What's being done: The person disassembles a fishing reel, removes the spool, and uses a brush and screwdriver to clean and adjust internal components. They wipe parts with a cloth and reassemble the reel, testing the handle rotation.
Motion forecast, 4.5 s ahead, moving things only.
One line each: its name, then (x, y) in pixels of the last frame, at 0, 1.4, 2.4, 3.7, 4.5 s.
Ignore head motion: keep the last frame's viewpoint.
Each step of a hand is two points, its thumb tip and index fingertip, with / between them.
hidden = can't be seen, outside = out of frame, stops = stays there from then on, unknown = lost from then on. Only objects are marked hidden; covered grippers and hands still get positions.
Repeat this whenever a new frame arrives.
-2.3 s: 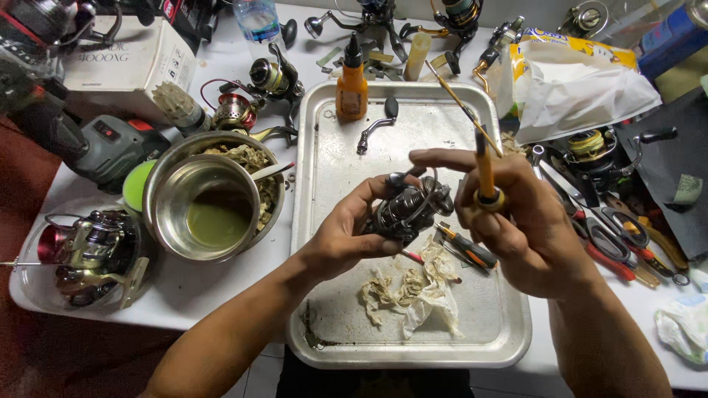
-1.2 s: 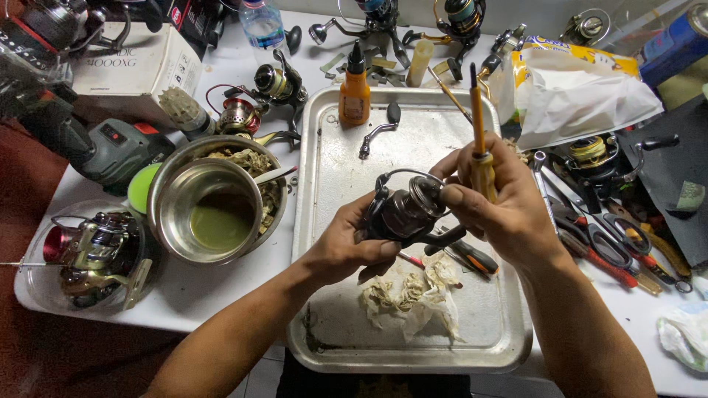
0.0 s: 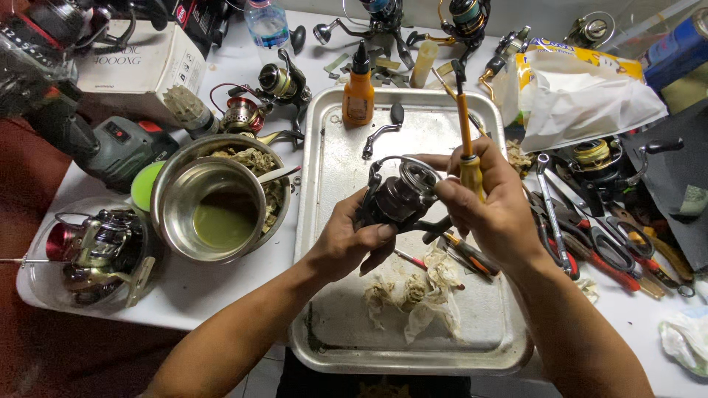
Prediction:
black and silver spinning reel: (399, 197) (365, 166) (364, 169) (395, 197) (379, 182)
orange-shaft screwdriver with yellow handle: (469, 157) (457, 230) (448, 224) (459, 162) (469, 170)
left hand: (391, 230)/(395, 216) (367, 185)/(366, 147) (367, 185)/(376, 151) (393, 221)/(402, 194) (385, 203)/(379, 185)
right hand: (442, 187)/(457, 166) (461, 250)/(459, 232) (451, 241)/(443, 226) (464, 169)/(431, 159) (430, 193)/(435, 156)

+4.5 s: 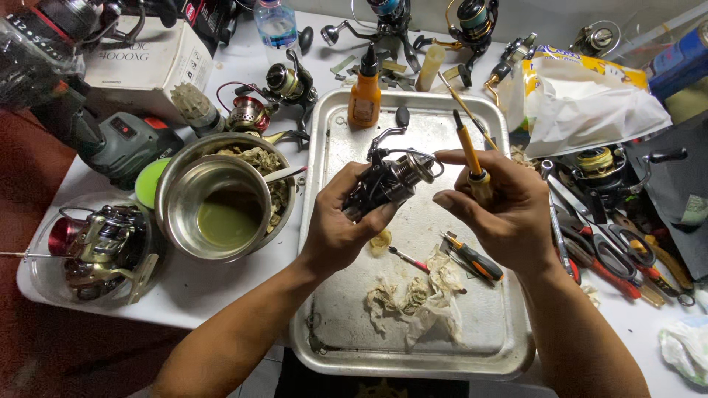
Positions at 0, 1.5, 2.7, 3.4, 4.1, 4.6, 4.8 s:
black and silver spinning reel: (386, 184) (375, 165) (401, 190) (400, 184) (389, 175) (355, 157) (358, 157)
orange-shaft screwdriver with yellow handle: (477, 174) (462, 222) (455, 156) (462, 161) (481, 157) (450, 205) (453, 206)
left hand: (392, 205)/(386, 187) (376, 186)/(388, 164) (385, 209)/(391, 171) (388, 204)/(389, 172) (370, 183)/(386, 170) (333, 166)/(371, 171) (337, 170)/(360, 162)
right hand: (437, 196)/(442, 159) (471, 241)/(460, 219) (445, 156)/(431, 158) (427, 186)/(435, 151) (470, 172)/(454, 143) (451, 224)/(449, 212) (455, 226)/(452, 214)

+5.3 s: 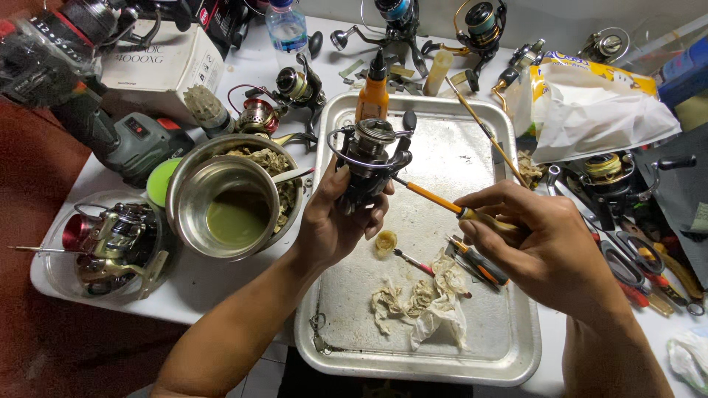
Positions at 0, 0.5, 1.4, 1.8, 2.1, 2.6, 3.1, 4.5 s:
black and silver spinning reel: (368, 161) (374, 162) (366, 159) (394, 188) (414, 204) (407, 191) (409, 192) (411, 195)
orange-shaft screwdriver with yellow handle: (464, 212) (470, 215) (461, 201) (464, 194) (471, 158) (466, 178) (481, 165) (466, 160)
left hand: (345, 172)/(368, 165) (357, 179)/(368, 165) (354, 170)/(358, 170) (399, 205)/(392, 180) (405, 228)/(404, 198) (400, 210)/(399, 184) (396, 215)/(400, 188) (392, 210)/(406, 188)
right hand: (465, 230)/(462, 221) (471, 227)/(466, 215) (462, 208)/(454, 194) (424, 233)/(452, 183) (455, 174)/(451, 172) (433, 227)/(448, 152) (462, 182)/(450, 166) (452, 171)/(443, 171)

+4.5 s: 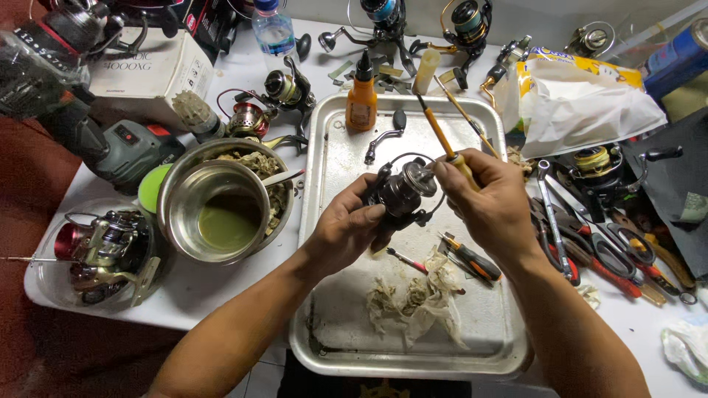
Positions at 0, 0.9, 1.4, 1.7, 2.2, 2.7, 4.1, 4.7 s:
orange-shaft screwdriver with yellow handle: (452, 157) (446, 151) (444, 155) (453, 149) (455, 153) (457, 153) (468, 158) (462, 154)
left hand: (380, 208)/(394, 186) (382, 194)/(398, 185) (385, 199)/(395, 186) (385, 203)/(398, 186) (390, 205)/(397, 187) (389, 203)/(394, 187) (389, 212)/(392, 188) (389, 215)/(394, 190)
right hand: (439, 168)/(431, 168) (435, 163)/(432, 171) (410, 191)/(424, 155) (442, 163)/(436, 166) (423, 175)/(430, 154) (426, 182)/(430, 152) (435, 187)/(441, 151) (453, 160)/(435, 163)

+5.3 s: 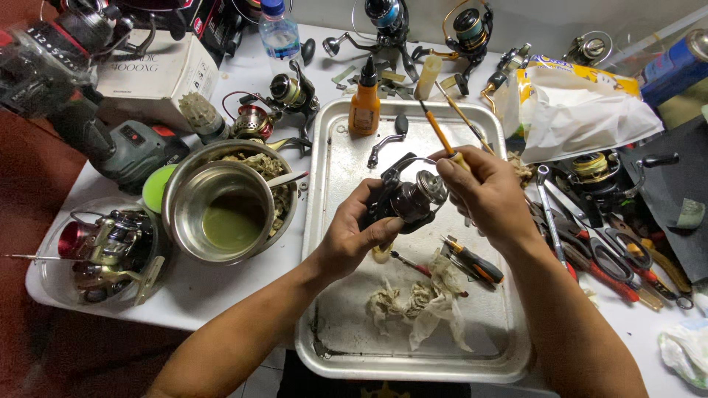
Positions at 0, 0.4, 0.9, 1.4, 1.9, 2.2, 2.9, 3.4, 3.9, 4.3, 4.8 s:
black and silver spinning reel: (407, 200) (401, 194) (406, 199) (400, 194) (398, 189) (402, 195) (401, 191) (403, 194) (400, 189) (404, 191) (397, 189)
orange-shaft screwdriver with yellow handle: (454, 156) (458, 171) (456, 157) (455, 170) (457, 167) (462, 160) (449, 178) (461, 157) (449, 172) (450, 158) (446, 168)
left hand: (397, 223)/(400, 194) (396, 214)/(397, 190) (396, 218)/(398, 193) (396, 215)/(395, 188) (393, 210)/(392, 187) (395, 217)/(396, 191) (395, 214)/(394, 188) (393, 216)/(396, 190) (393, 211)/(394, 187) stops
right hand: (440, 164)/(429, 160) (429, 214)/(438, 159) (450, 159)/(433, 172) (432, 197)/(437, 159) (434, 188)/(438, 152) (437, 176)/(443, 151) (410, 211)/(431, 161) (450, 169)/(434, 161) (417, 204)/(434, 159) (448, 156)/(435, 173) (419, 197)/(434, 158)

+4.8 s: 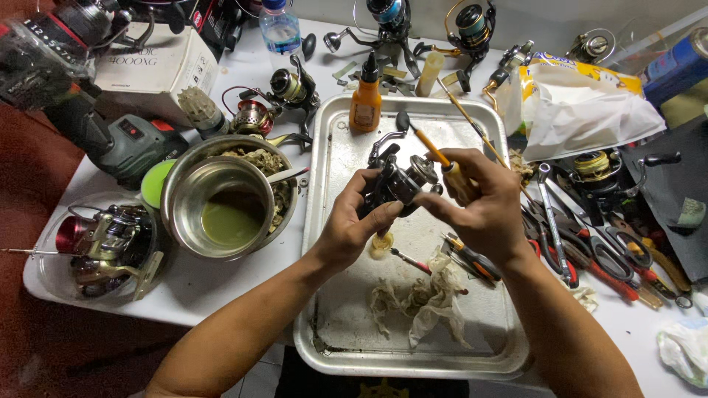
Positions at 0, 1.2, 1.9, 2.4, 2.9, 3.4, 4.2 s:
black and silver spinning reel: (398, 186) (408, 193) (409, 196) (400, 186) (405, 193) (401, 188) (369, 164)
orange-shaft screwdriver with yellow handle: (448, 166) (460, 151) (461, 154) (449, 175) (457, 154) (453, 171) (442, 173)
left hand: (394, 206)/(393, 185) (401, 213)/(402, 188) (400, 219)/(402, 194) (396, 206)/(395, 183) (395, 214)/(398, 190) (394, 208)/(395, 182) (371, 197)/(366, 159)
right hand: (421, 194)/(436, 156) (443, 158)/(444, 160) (446, 161)/(437, 154) (420, 203)/(435, 153) (443, 158)/(434, 165) (428, 187)/(439, 159) (443, 180)/(441, 168)

